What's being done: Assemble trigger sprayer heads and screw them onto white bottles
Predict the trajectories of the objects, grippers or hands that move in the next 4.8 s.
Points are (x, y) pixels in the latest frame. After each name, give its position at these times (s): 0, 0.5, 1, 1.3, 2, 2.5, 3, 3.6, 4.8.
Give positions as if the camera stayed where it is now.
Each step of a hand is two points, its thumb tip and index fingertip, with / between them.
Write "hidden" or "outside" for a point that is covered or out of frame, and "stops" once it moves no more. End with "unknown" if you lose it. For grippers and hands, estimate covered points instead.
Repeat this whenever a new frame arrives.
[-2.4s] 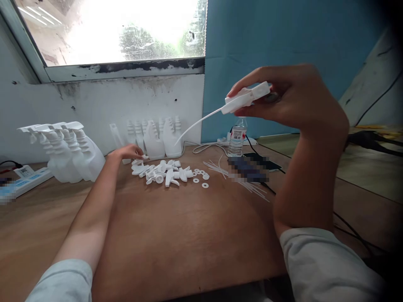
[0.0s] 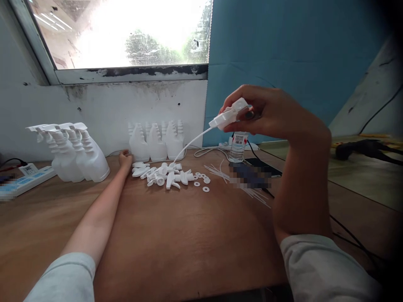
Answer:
white trigger sprayer head: (229, 114) (192, 129) (154, 146) (173, 195) (173, 207) (160, 195) (160, 195) (160, 195) (164, 198)
thin white dip tube: (189, 143) (183, 153) (210, 171) (244, 224) (227, 206) hidden hidden hidden hidden
small screwdriver: (249, 115) (205, 132) (195, 142) (194, 196) (196, 227) (209, 167) (208, 190) (190, 212) (189, 223)
left hand: (133, 148)/(130, 147) (168, 116)/(172, 105) (163, 158)/(157, 155) (180, 198)/(173, 194) (184, 206)/(179, 206) (165, 183)/(164, 192) (164, 182)/(164, 193) (164, 181)/(165, 192) (170, 186)/(166, 197)
right hand: (225, 131)/(226, 115) (192, 144)/(193, 133) (178, 157)/(178, 149) (189, 197)/(191, 198) (181, 218)/(193, 224) (208, 167)/(214, 171) (193, 188)/(199, 190) (190, 213)/(177, 210) (186, 227)/(192, 228)

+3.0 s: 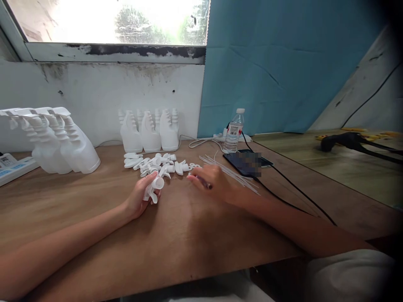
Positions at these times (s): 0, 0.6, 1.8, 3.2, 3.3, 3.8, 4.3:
small screwdriver: (203, 180) (185, 202) (183, 213) (182, 210) (182, 210) (178, 208) (188, 190)
left hand: (157, 172)/(158, 184) (158, 171)/(158, 183) (164, 177)/(160, 188) (161, 175)/(157, 188) (160, 175)/(157, 188) (161, 176)/(158, 190) (156, 171)/(155, 184)
right hand: (188, 178)/(194, 181) (185, 203)/(172, 200) (180, 216)/(186, 217) (179, 212)/(170, 211) (178, 210)/(163, 202) (176, 212)/(164, 208) (186, 189)/(175, 187)

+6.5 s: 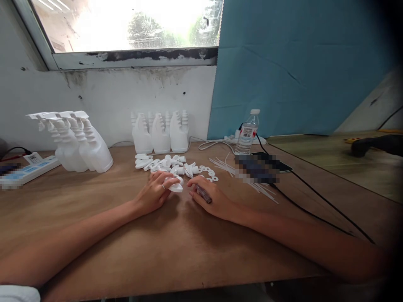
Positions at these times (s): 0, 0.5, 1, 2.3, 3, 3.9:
white plastic bottle: (99, 154) (99, 154) (99, 154) (113, 157) (114, 156) (121, 159)
white trigger sprayer head: (77, 116) (77, 116) (77, 116) (93, 116) (94, 116) (124, 116)
white plastic bottle: (79, 154) (79, 154) (79, 154) (100, 155) (105, 152) (105, 152)
white trigger sprayer head: (59, 116) (59, 116) (59, 116) (80, 116) (83, 116) (83, 116)
white bottle with trigger sprayer: (65, 152) (65, 152) (65, 152) (86, 150) stops
left hand: (170, 188)/(179, 182) (168, 178)/(171, 171) (35, 142)/(41, 140) (66, 147)/(86, 155) (98, 162)/(87, 160) (119, 169)/(109, 165)

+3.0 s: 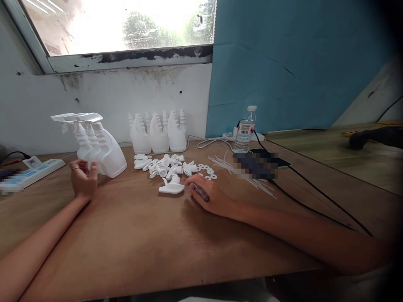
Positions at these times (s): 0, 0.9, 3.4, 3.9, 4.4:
small screwdriver: (199, 190) (205, 188) (236, 148) (234, 148) (224, 161)
white plastic bottle: (113, 158) (120, 160) (125, 134) (125, 139) (125, 139)
white trigger sprayer head: (92, 118) (122, 118) (223, 151) (220, 152) (212, 169)
thin white dip tube: hidden hidden (185, 136) (184, 137) (184, 150)
left hand: (98, 164)/(87, 163) (119, 170)/(108, 166) (128, 135)/(122, 132) (129, 149)/(123, 146) (138, 156)/(137, 154)
right hand: (194, 191)/(187, 187) (196, 184)/(190, 183) (226, 153)/(220, 154) (222, 156)/(218, 156) unknown

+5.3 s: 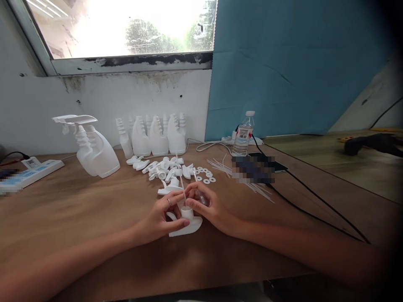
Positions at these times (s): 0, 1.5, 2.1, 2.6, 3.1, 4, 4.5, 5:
small screwdriver: (200, 192) (230, 157) (211, 190) (212, 218) (211, 203) (202, 204) (206, 218) (203, 212)
white trigger sprayer head: (186, 222) (179, 208) (170, 203) (173, 209) (175, 211) (170, 206) (172, 208) (175, 214)
thin white dip tube: (182, 183) (242, 176) hidden hidden hidden hidden hidden hidden
left hand: (187, 221)/(192, 199) (180, 214)/(182, 199) (182, 208)/(176, 202) (183, 212)/(181, 209) (182, 216)/(178, 214) (183, 213)/(177, 213) (181, 214)/(178, 214) (183, 219)/(182, 210)
right hand: (184, 203)/(186, 195) (223, 163)/(227, 159) (216, 194)/(189, 185) (204, 219)/(196, 224) (205, 206)/(204, 212) (188, 205)/(181, 206) (188, 215)/(185, 215) (188, 208)/(185, 210)

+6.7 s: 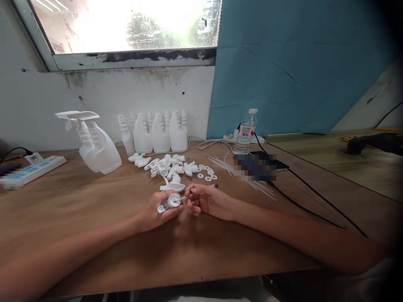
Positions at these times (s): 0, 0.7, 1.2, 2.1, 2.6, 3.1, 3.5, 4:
small screwdriver: (197, 193) (223, 167) (214, 184) (215, 183) (223, 170) (219, 171) (220, 171) (255, 141)
white trigger sprayer head: (171, 202) (156, 189) (148, 173) (143, 180) stops
white plastic bottle: (108, 154) (108, 154) (108, 154) (106, 152) (151, 160) (160, 164) (150, 187) (161, 136)
white trigger sprayer head: (86, 117) (86, 117) (86, 117) (85, 116) (197, 171) (209, 180) (211, 163) (244, 139)
thin white dip tube: hidden hidden hidden hidden hidden hidden (197, 173) (214, 116)
white ring gasket: (175, 200) (207, 176) hidden hidden hidden hidden hidden hidden
left hand: (183, 206)/(179, 207) (165, 190)/(165, 184) (161, 180)/(154, 162) (114, 159)/(95, 161) (139, 167)/(136, 163) (146, 176)/(150, 167) (137, 178)/(143, 173) (155, 146)/(151, 141)
right hand: (191, 191)/(188, 195) (215, 164)/(216, 171) (204, 181)/(209, 187) (202, 180)/(202, 183) (211, 163)/(204, 172) (198, 181)/(205, 178) (208, 176)/(214, 183) (234, 141)/(245, 139)

